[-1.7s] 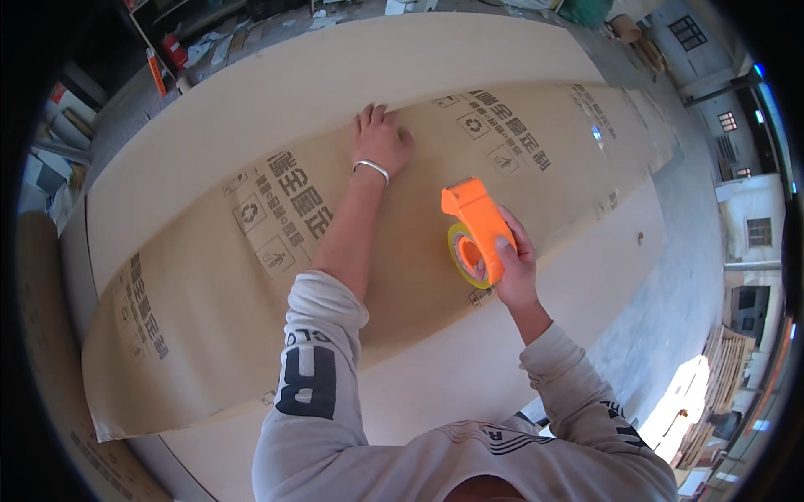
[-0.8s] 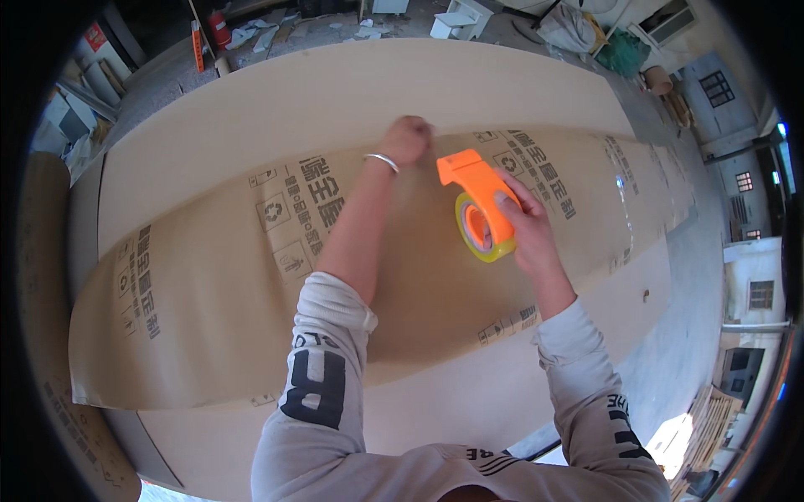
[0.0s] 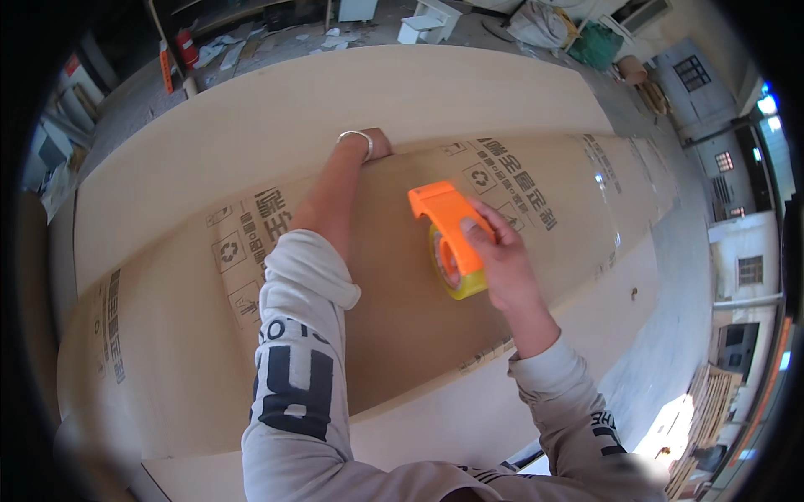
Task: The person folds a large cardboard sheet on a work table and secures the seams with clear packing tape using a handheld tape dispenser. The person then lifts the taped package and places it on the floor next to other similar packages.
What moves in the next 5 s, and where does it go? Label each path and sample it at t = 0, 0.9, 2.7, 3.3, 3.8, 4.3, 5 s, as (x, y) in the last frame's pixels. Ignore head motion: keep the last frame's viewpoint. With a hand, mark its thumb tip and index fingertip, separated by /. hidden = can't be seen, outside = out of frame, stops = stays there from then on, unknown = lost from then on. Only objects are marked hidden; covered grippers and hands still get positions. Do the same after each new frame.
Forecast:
orange tape dispenser: (450, 235) (449, 238) (485, 396) (473, 379) (496, 447) (459, 492) outside
folded printed brown cardboard sheet: (377, 270) (409, 244) (391, 265) (404, 249) (398, 228) (307, 265) (307, 265)
left hand: (389, 152)/(383, 155) (407, 158)/(388, 156) (462, 347)/(469, 306) (471, 344)/(471, 302) (458, 326)/(468, 296) (383, 478)/(392, 469) (184, 438)/(192, 437)
right hand: (465, 221)/(466, 202) (460, 234)/(459, 208) (491, 393)/(491, 365) (470, 358)/(465, 352) (516, 443)/(507, 424) (487, 492)/(470, 467) outside/(227, 491)

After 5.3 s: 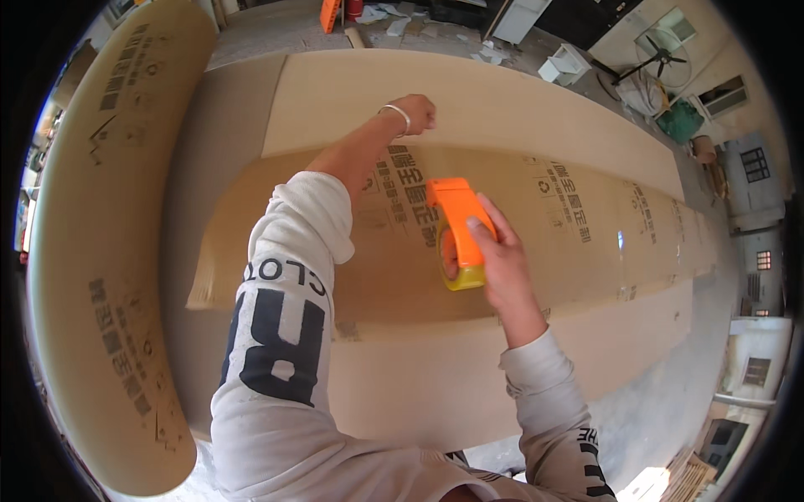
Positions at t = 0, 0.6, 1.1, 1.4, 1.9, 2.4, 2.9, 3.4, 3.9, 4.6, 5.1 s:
orange tape dispenser: (461, 231) (441, 211) (438, 222) (437, 216) (435, 217) (437, 219) (432, 216) (444, 283) (443, 379) (436, 388) (423, 356)
folded printed brown cardboard sheet: (496, 232) (496, 232) (504, 232) (497, 217) (493, 220) (496, 220) (501, 221) (499, 225) (489, 217) (470, 214) (466, 217)
left hand: (431, 127)/(430, 127) (416, 132)/(411, 133) (419, 142)/(412, 139) (398, 149)/(388, 134) (341, 175)/(324, 152) (305, 232)/(284, 210) (380, 289)/(372, 254) (414, 324)/(414, 275) (421, 331)/(445, 286) (405, 319)/(433, 289) (418, 315)/(434, 281)
right hand: (474, 219)/(482, 197) (450, 194)/(461, 185) (444, 202)/(451, 191) (441, 195)/(452, 183) (439, 195)/(445, 182) (443, 198)/(450, 183) (438, 193)/(442, 177) (448, 274)/(455, 251) (450, 383)/(458, 356) (442, 391)/(448, 365) (428, 342)/(429, 328)

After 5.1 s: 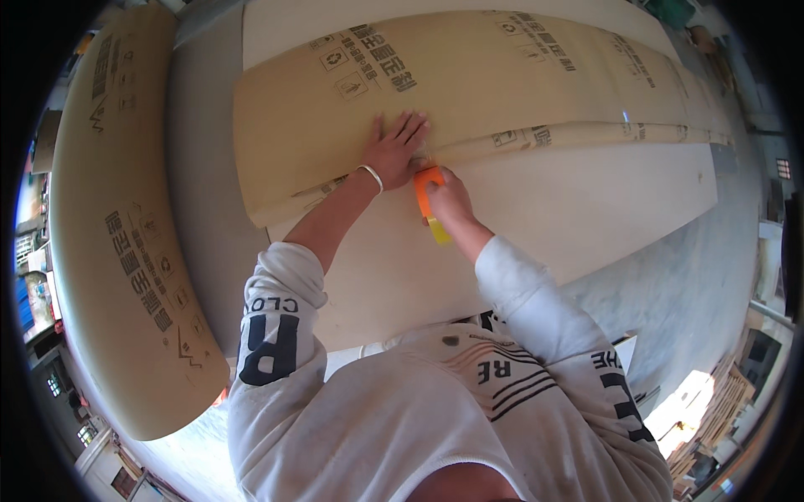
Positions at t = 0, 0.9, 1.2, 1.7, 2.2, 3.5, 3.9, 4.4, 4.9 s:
orange tape dispenser: (431, 201) (573, 244) (577, 253) (520, 162) (492, 139) (506, 134) (596, 131) (594, 125) (606, 124)
folded printed brown cardboard sheet: (459, 90) (469, 70) (469, 70) (469, 70) (469, 70) (469, 68) (492, 66) (473, 69) (518, 74)
left hand: (418, 162)/(425, 124) (506, 210)/(512, 206) (531, 246)/(541, 241) (342, 185)/(347, 187) (326, 185)/(326, 191) (350, 133)/(309, 144) (341, 135)/(305, 145) (538, 105)/(507, 87) (519, 98)/(488, 85)
right hand: (431, 181)/(433, 173) (591, 254)/(574, 223) (596, 259)/(572, 232) (533, 162)/(506, 141) (495, 136)/(476, 122) (510, 131)/(491, 116) (601, 129)/(588, 112) (599, 123)/(585, 112) (609, 122)/(591, 111)

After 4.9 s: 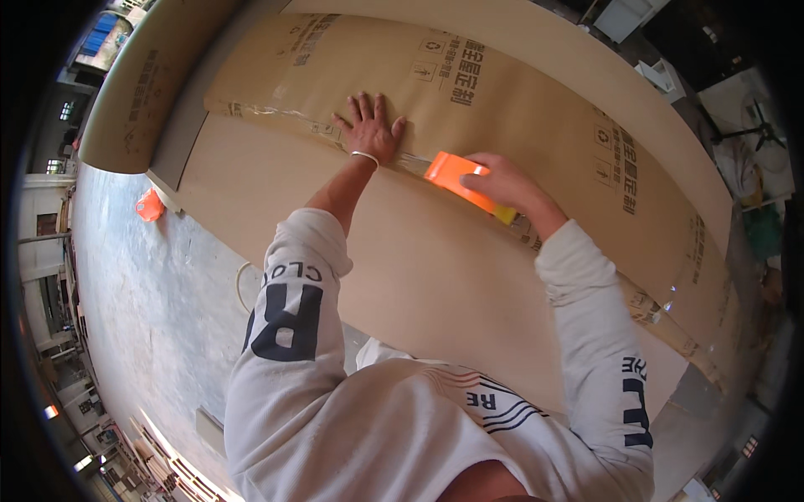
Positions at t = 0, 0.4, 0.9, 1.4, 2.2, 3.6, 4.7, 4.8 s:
orange tape dispenser: (469, 184) (508, 204) (520, 205) (516, 208) (626, 283) (655, 310) (663, 313) (662, 312)
folded printed brown cardboard sheet: (515, 144) (502, 127) (497, 130) (495, 118) (532, 155) (523, 153) (591, 192) (585, 184)
left hand: (402, 118)/(376, 93) (393, 124)/(379, 101) (387, 122)/(380, 97) (473, 161)/(455, 129) (459, 146)/(441, 116) (596, 243)/(601, 211) (642, 303)/(651, 279) (637, 299)/(647, 276)
right hand: (463, 178)/(464, 163) (523, 213)/(515, 178) (522, 201)/(520, 187) (516, 201)/(515, 185) (632, 284)/(632, 262) (660, 315)/(659, 293) stops

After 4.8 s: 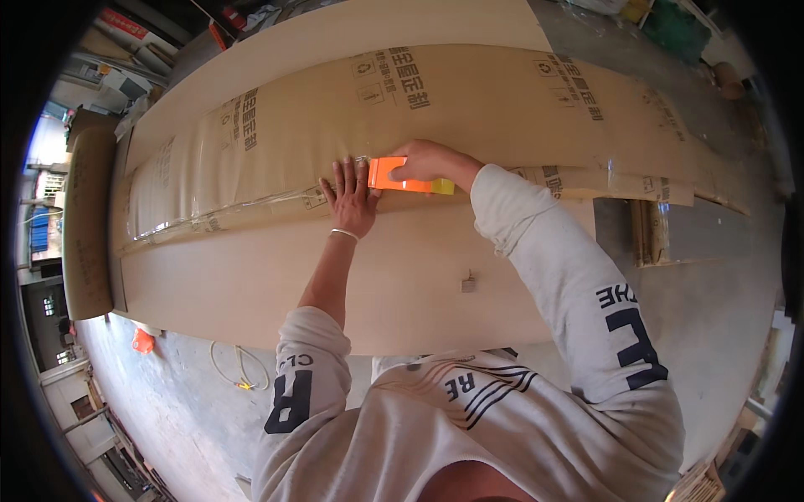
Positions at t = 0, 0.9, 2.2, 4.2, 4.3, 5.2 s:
orange tape dispenser: (406, 176) (604, 178) (591, 178) (674, 237) (671, 235) (610, 294)
folded printed brown cardboard sheet: (358, 125) (430, 121) (531, 122) (527, 127) (518, 133) (451, 137)
left hand: (377, 187)/(362, 160) (504, 205)/(505, 170) (531, 142)/(510, 125) (649, 205)/(650, 181) (617, 191)/(617, 164) (432, 157)/(378, 143)
right hand: (395, 179)/(392, 160) (599, 180)/(585, 160) (593, 178)/(585, 172) (683, 232)/(678, 222) (682, 233)/(675, 221) (626, 287)/(614, 274)

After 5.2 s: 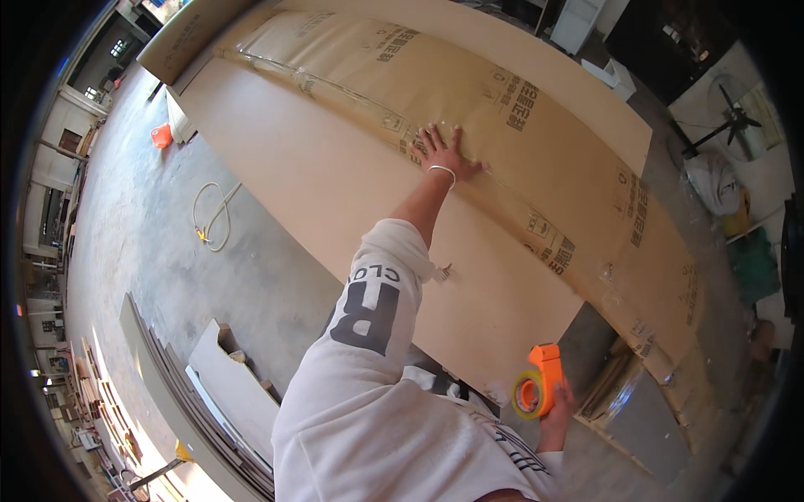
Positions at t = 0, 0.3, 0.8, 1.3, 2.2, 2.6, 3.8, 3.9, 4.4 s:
orange tape dispenser: (539, 383) (523, 391) (497, 406) (496, 425) (328, 302) (281, 229) (270, 62) (261, 52) (262, 50)
folded printed brown cardboard sheet: (509, 163) (510, 142) (509, 151) (482, 107) (482, 107) (482, 107) (482, 107) (482, 107) (310, 56)
left hand: (484, 165)/(456, 127) (481, 165)/(463, 130) (529, 246)/(548, 223) (523, 294)/(542, 277) (317, 270)/(332, 275) (275, 220)/(284, 224) (237, 61)/(239, 64) (232, 56)/(233, 58) (232, 57)/(227, 57)
right hand: (557, 385)/(554, 369) (548, 397)/(541, 380) (512, 418)/(515, 398) (510, 442)/(510, 420) (331, 319)/(337, 285) (283, 241)/(288, 217) (264, 58)/(281, 58) (257, 49)/(271, 46) (258, 47)/(272, 47)

